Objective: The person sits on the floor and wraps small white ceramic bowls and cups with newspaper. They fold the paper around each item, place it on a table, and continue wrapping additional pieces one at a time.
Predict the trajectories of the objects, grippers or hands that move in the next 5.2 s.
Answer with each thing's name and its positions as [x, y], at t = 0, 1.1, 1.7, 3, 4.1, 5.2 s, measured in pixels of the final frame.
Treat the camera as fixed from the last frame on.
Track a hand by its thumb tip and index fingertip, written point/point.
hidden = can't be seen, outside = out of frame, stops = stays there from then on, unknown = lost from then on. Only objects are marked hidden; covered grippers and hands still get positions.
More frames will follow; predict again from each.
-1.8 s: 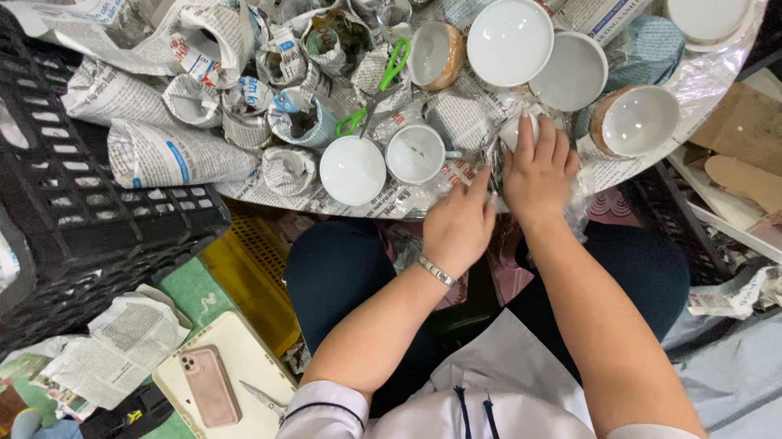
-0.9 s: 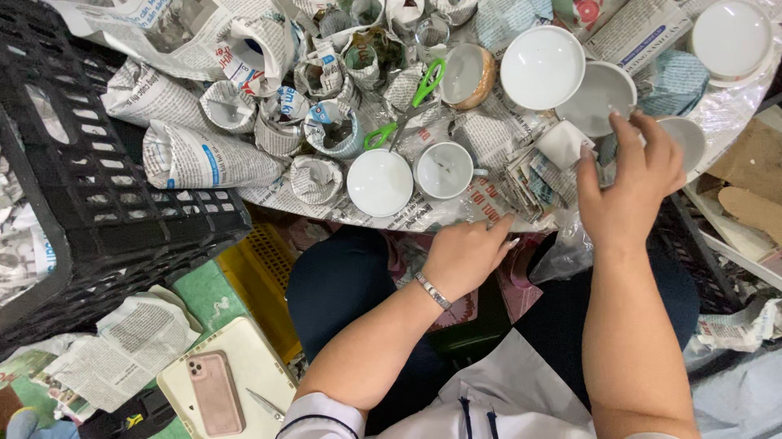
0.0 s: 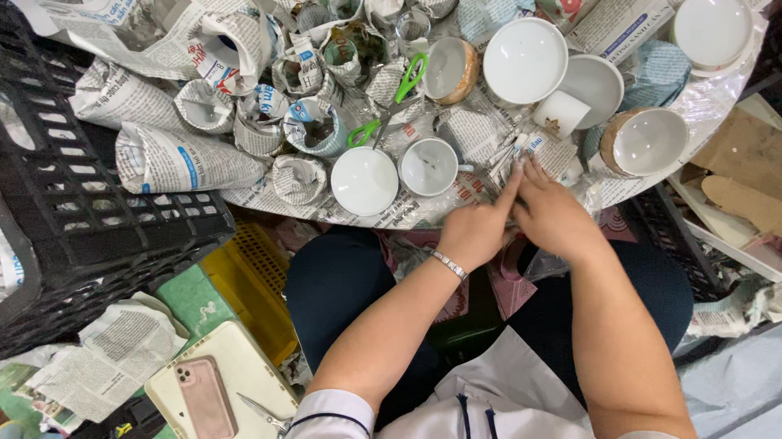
small white ceramic bottle: [561, 115] [531, 164] [543, 168] [540, 156] stops
brown bowl with white inside: [645, 141] [645, 141] [645, 141] [663, 136] [729, 165] [669, 139]
newspaper sheet with blue headline: [593, 144] [593, 144] [593, 144] [593, 144] [681, 139] [475, 208]
stack of folded newspaper pieces: [535, 156] [544, 147] [531, 147] [524, 173] stops
left hand: [515, 229]/[514, 164] [518, 228]/[511, 177] [518, 232]/[506, 172] [520, 245]/[500, 209] [536, 247]/[543, 205] [432, 214]/[467, 188]
right hand: [514, 203]/[514, 161] [553, 166]/[562, 166] [530, 185]/[564, 145] [605, 170]/[719, 117] [688, 166]/[732, 150] [641, 162]/[715, 121]

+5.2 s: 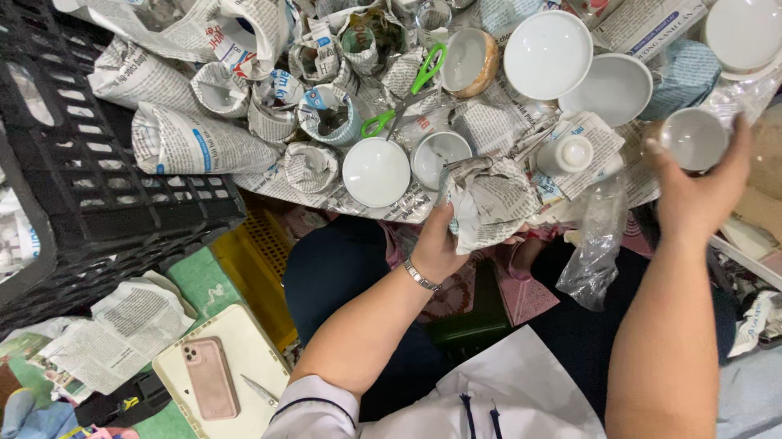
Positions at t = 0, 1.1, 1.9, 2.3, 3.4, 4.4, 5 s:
brown bowl with white inside: [690, 139] [611, 189] stops
brown bowl with white inside: hidden hidden hidden hidden [429, 272] [490, 243] [553, 42]
newspaper sheet with blue headline: [489, 201] [436, 284] [443, 283] [446, 280] [453, 307] [440, 279] [454, 262]
left hand: [445, 204]/[481, 181] [427, 275]/[426, 245] [425, 266]/[436, 245] [416, 263]/[423, 241] [397, 249]/[417, 240] [383, 255]/[404, 247] [410, 253]/[428, 245]
right hand: [658, 164]/[738, 125] [450, 307]/[445, 284] [463, 281]/[469, 274] [493, 269]/[495, 254] [448, 304]/[454, 286] [506, 252]/[506, 263] [578, 24]/[570, 49]

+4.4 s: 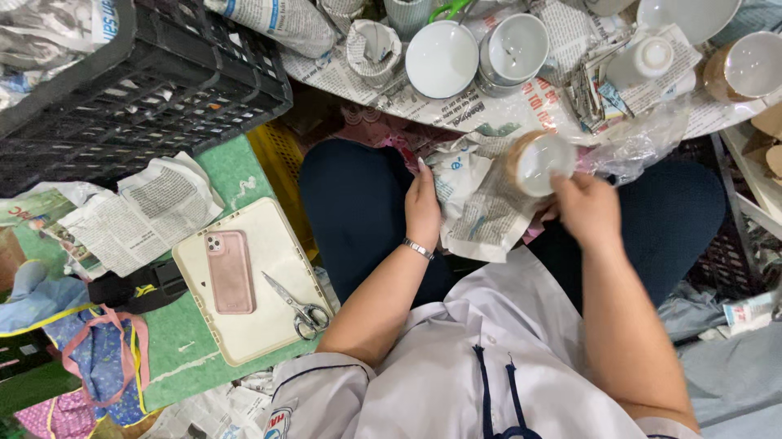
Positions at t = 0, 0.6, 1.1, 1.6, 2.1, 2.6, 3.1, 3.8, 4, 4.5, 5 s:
brown bowl with white inside: [540, 165] outside outside hidden hidden hidden hidden hidden hidden hidden hidden
newspaper sheet with blue headline: [481, 198] [499, 182] [505, 185] [505, 212] [514, 213] [507, 202] [504, 194] [522, 208] [524, 209] [515, 213] [438, 246]
left hand: [426, 167]/[444, 166] [453, 170]/[468, 169] [453, 168]/[470, 168] [466, 176]/[478, 180] [502, 224]/[485, 162] [444, 172]/[448, 161] [428, 163]/[442, 168] [444, 168]/[452, 190] [442, 164]/[451, 182] [442, 180]/[435, 151] [370, 224]/[342, 211]
right hand: [556, 173]/[551, 188] outside outside [524, 195]/[551, 125] [548, 179]/[547, 177] [569, 166]/[568, 168] [562, 175]/[577, 158] [592, 165]/[583, 160] [592, 167]/[589, 159] [581, 173]/[633, 139] [488, 223]/[465, 218]

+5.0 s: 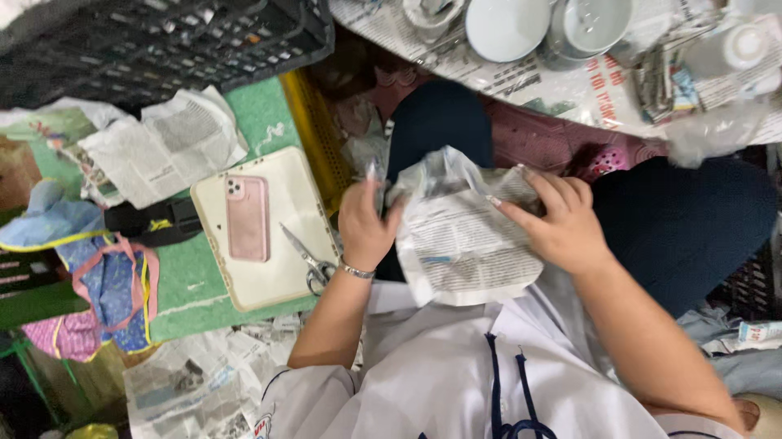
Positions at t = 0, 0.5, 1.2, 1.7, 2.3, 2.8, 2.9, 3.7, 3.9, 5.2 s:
newspaper sheet with blue headline: [467, 229] [475, 201] [456, 183] [450, 202] [467, 197] [468, 188] [473, 189] [429, 206] [430, 208] [449, 197]
left hand: [399, 195]/[374, 176] [408, 234]/[434, 214] [413, 222]/[418, 209] [410, 222]/[377, 197] [465, 227]/[434, 167] [451, 214]/[403, 175] [450, 218]/[409, 180] [463, 265]/[443, 214] [427, 248]/[374, 206] [461, 209]/[434, 167]
right hand: [522, 214]/[499, 205] [543, 187]/[510, 178] [524, 197]/[525, 206] [500, 204]/[501, 193] [503, 201]/[515, 182] [481, 231]/[493, 212] [481, 224]/[484, 209] [481, 230]/[449, 212] [483, 228]/[449, 212] [492, 212]/[476, 183]

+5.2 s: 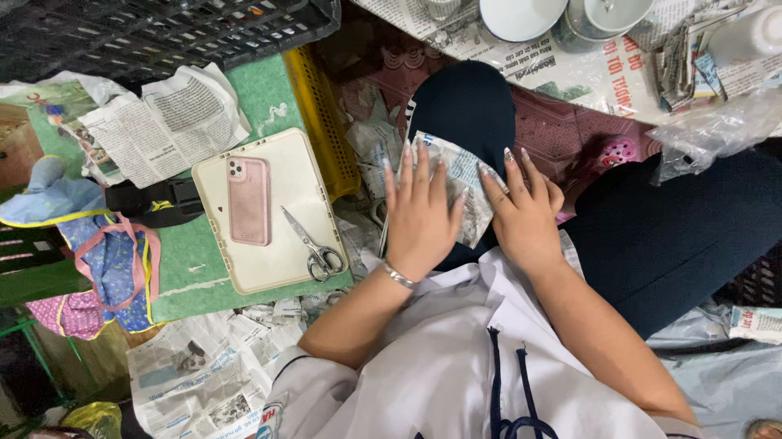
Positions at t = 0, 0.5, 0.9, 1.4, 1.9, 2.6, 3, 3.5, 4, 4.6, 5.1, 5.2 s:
newspaper sheet with blue headline: [455, 187] [463, 184] [461, 186] [458, 200] [451, 208] [461, 193] [459, 201] [456, 205] [452, 207] [449, 202] [447, 205] [452, 215]
left hand: [467, 199]/[440, 155] [478, 221]/[469, 138] [479, 223]/[456, 133] [468, 241]/[453, 138] [448, 242]/[441, 157] [397, 203]/[389, 173] [427, 244]/[442, 203] [446, 274]/[457, 219] [435, 233]/[454, 219] [442, 217]/[433, 220] [437, 214]/[396, 172] [441, 220]/[399, 171]
right hand: [498, 203]/[483, 173] [506, 206]/[495, 171] [481, 182]/[492, 189] [494, 217]/[495, 213] [501, 204]/[464, 182] [485, 187]/[491, 165] [475, 186]/[483, 183] [501, 205]/[484, 185] [494, 232]/[468, 195] [484, 214]/[484, 204] [472, 203]/[482, 200] [478, 210]/[485, 211]

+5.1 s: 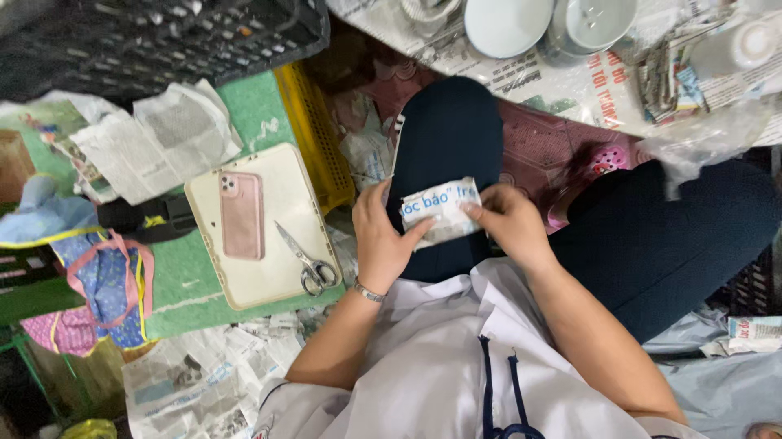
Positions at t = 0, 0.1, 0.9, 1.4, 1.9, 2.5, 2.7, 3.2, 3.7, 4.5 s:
small white ceramic bottle: [738, 48] [738, 48] outside outside [771, 97] [767, 65] [757, 57] [745, 59] [764, 41] [764, 41]
newspaper sheet with blue headline: [441, 211] [446, 221] [746, 100] [743, 56] [726, 63] [739, 46] [750, 31] [753, 29] [745, 19] [745, 19]
left hand: [431, 220]/[390, 179] [435, 226]/[393, 178] [685, 123]/[684, 131] [704, 82]/[694, 100] [699, 89]/[677, 108] [710, 110]/[681, 96] [720, 117]/[673, 86] [652, 146]/[679, 90] [620, 168]/[609, 155] [565, 202]/[553, 203]
right hand: [466, 208]/[477, 205] [473, 215]/[479, 216] [755, 117]/[779, 70] outside outside [744, 91]/outside [726, 85]/[774, 49] [712, 91]/[757, 64] [743, 77]/outside outside

